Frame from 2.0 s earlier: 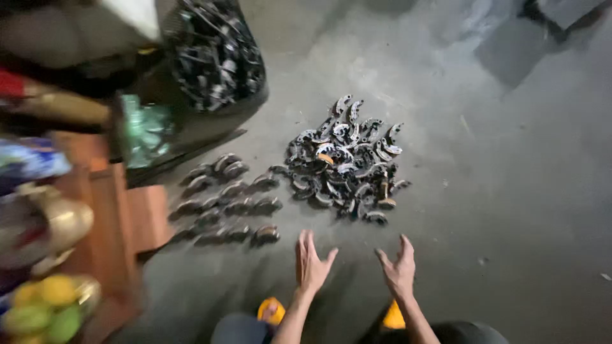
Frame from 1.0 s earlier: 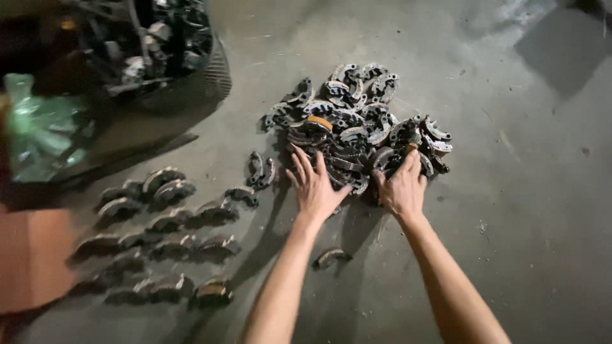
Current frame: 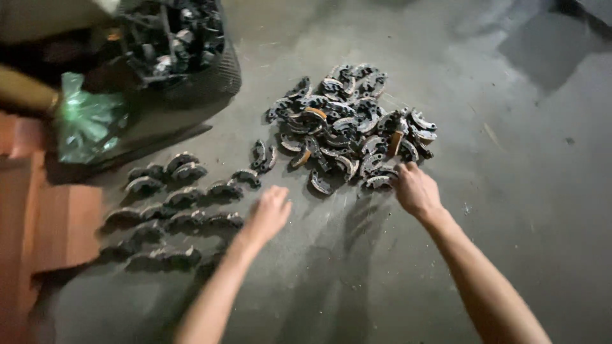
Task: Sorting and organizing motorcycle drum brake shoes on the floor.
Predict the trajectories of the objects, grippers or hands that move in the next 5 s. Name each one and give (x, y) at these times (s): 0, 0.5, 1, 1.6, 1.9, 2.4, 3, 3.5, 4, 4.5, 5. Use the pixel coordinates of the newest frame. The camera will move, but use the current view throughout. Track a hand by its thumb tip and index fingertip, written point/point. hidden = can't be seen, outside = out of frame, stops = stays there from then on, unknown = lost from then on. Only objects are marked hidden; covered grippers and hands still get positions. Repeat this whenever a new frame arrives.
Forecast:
curved grey brake shoe: hidden hidden hidden (362, 226) (355, 242) (348, 242) (346, 246) stops
curved grey brake shoe: hidden hidden (376, 197) (376, 197) (379, 198) (346, 233) stops
curved grey brake shoe: hidden hidden hidden hidden hidden hidden hidden (428, 181) (438, 199) (466, 195) (466, 195)
left hand: (289, 203)/(288, 192) (335, 201)/(338, 175) (343, 192)/(355, 170) (341, 231)/(342, 211) (353, 247)/(352, 234) (344, 243)/(333, 234) (315, 164)/(317, 164) (382, 232)/(385, 206) (368, 203)/(375, 190) (376, 173)/(376, 170) (381, 154)/(375, 142)
right hand: (393, 183)/(399, 174) (390, 158)/(375, 142) (417, 187)/(414, 176) (373, 234)/(368, 225) (393, 207)/(392, 194) (354, 200)/(353, 195) (383, 157)/(386, 135) (424, 181)/(423, 165) (438, 210)/(436, 193) (407, 165)/(422, 145) (414, 144)/(415, 145)

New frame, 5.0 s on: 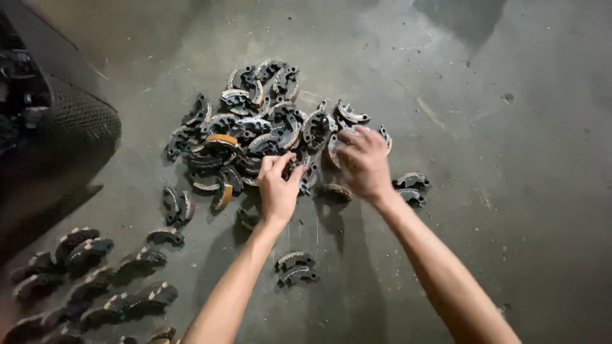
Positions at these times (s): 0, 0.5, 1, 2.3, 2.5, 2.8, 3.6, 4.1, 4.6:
curved grey brake shoe: hidden hidden (322, 211) (290, 246) stops
curved grey brake shoe: hidden hidden hidden hidden (307, 160) (292, 200) (290, 229) stops
curved grey brake shoe: (171, 204) (171, 204) (171, 204) (171, 204) (171, 204) (171, 204) (172, 195) (243, 222) (372, 198)
curved grey brake shoe: (186, 207) (186, 207) (186, 207) (186, 207) (186, 207) (186, 207) (188, 196) (249, 217) (273, 231)
left hand: (306, 168)/(295, 156) (304, 191)/(295, 157) (276, 195)/(273, 178) (265, 228)/(268, 212) (264, 229)/(265, 212) (263, 227)/(264, 212) (198, 205)/(179, 189) (270, 229)/(244, 205) (275, 230)/(278, 217)
right hand: (336, 152)/(337, 154) (362, 103)/(362, 102) (318, 216)/(322, 207) (340, 148)/(350, 126) (318, 172)/(305, 149) (295, 209)/(292, 201) (276, 231)/(267, 221) (253, 242)/(253, 214) (375, 210)/(377, 188)

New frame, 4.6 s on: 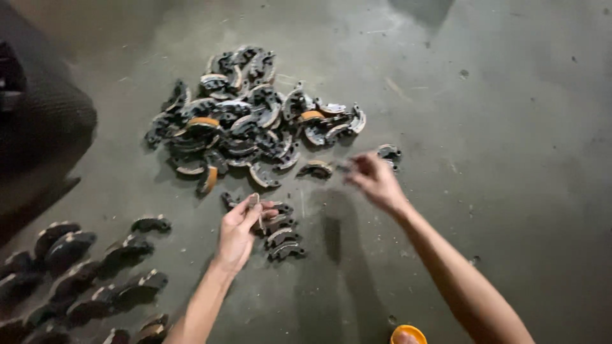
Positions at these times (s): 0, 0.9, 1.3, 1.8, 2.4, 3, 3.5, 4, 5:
curved grey brake shoe: (346, 168) (379, 137) stops
curved grey brake shoe: (255, 208) (278, 203) (304, 209) (314, 229) (324, 243) stops
curved dark brake shoe: (151, 225) (151, 225) (151, 225) (151, 225) (165, 215) (319, 230) (385, 199) (387, 197) (390, 194)
left hand: (257, 206)/(259, 194) (272, 199)/(271, 188) (262, 216)/(269, 206) (131, 220)/(132, 211) (159, 223)/(154, 203) (308, 238)/(316, 216) (252, 231)/(250, 210) (219, 251)/(208, 214) (233, 261)/(213, 214)
right hand: (350, 178)/(350, 159) (337, 172)/(331, 157) (300, 217)/(292, 202) (315, 235)/(314, 225) (299, 225)/(291, 214) (317, 237)/(314, 221) (396, 207)/(392, 191) (344, 191)/(341, 177) (273, 180)/(277, 161)

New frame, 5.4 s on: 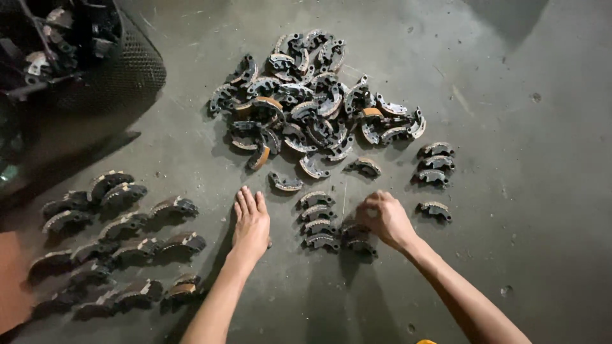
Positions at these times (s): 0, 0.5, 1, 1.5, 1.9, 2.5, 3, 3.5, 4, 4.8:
curved dark brake shoe: (434, 210) (434, 210) (434, 210) (434, 210) (434, 210) (434, 210) (434, 210) (434, 210) (414, 194) (249, 234)
curved grey brake shoe: hidden (340, 148) (355, 179) (356, 211) (357, 216) stops
curved dark brake shoe: hidden hidden hidden hidden (334, 134) (394, 159) (473, 181) (472, 183) stops
left hand: (266, 244)/(257, 194) (267, 244)/(258, 192) (268, 242)/(258, 192) (268, 241)/(258, 192) (268, 245)/(257, 194) (266, 240)/(256, 192) (266, 237)/(257, 191) (265, 241)/(257, 193) (268, 242)/(258, 193) (256, 282)/(235, 262)
right hand: (360, 215)/(360, 213) (348, 163)/(341, 151) (368, 172)/(360, 170) (352, 211)/(351, 206) (338, 144)/(331, 130) (387, 170)/(391, 142) (472, 184)/(470, 177) (458, 176)/(461, 158) (411, 197)/(412, 185) (261, 232)/(258, 223)

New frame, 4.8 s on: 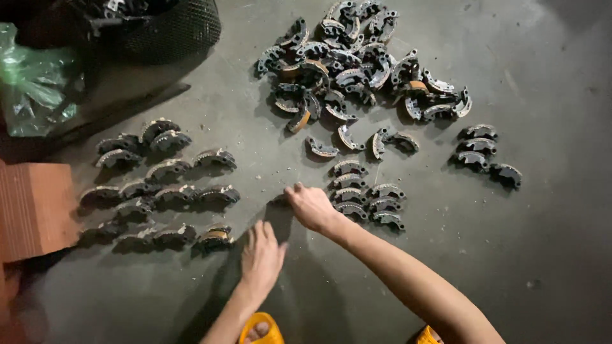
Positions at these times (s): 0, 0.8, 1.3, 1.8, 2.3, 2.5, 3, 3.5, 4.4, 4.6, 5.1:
curved dark brake shoe: (282, 199) (295, 210) stops
curved grey brake shoe: (379, 143) (381, 149) (397, 172) (394, 179) stops
left hand: (283, 244)/(266, 223) (287, 195)/(275, 171) (286, 193)/(277, 152) (286, 192)/(276, 150) (285, 193)/(277, 156) (285, 194)/(277, 156) (284, 194)/(276, 155) (290, 193)/(279, 148) stops
right hand: (296, 197)/(293, 188) (386, 164)/(389, 155) (397, 171)/(408, 173) (402, 172)/(398, 168) (459, 96)/(463, 81) (472, 66)/(476, 60) (467, 91)/(487, 76) (390, 140)/(384, 136) (350, 177)/(346, 171) (432, 110)/(437, 105) (451, 103)/(457, 93)

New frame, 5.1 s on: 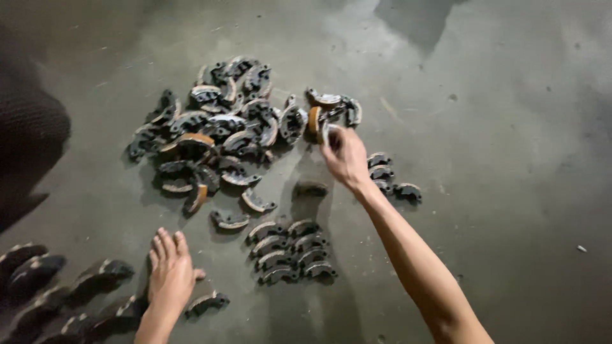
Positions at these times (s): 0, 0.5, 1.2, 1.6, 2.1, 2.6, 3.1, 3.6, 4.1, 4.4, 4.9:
curved grey brake shoe: hidden (295, 113) (307, 130) (301, 132) (370, 135) (409, 170) (401, 174) stops
curved silver brake shoe: hidden hidden hidden hidden hidden hidden hidden (278, 107) (307, 154) (320, 171) (238, 249)
left hand: (201, 271)/(175, 235) (203, 257)/(178, 224) (204, 265)/(181, 229) (204, 263)/(179, 228) (203, 264)/(178, 227) (205, 265)/(178, 229) (202, 265)/(176, 230) (201, 265)/(179, 231) (206, 270)/(179, 231) (204, 270)/(178, 230) (188, 271)/(176, 227)
right hand: (326, 146)/(328, 134) (295, 134)/(290, 110) (326, 136)/(327, 121) (311, 132)/(309, 126) (377, 139)/(374, 126) (414, 164)/(409, 161) (292, 140)/(289, 121) (281, 116)/(279, 102) (304, 174)/(309, 139) (308, 187)/(322, 160) (243, 260)/(234, 241)

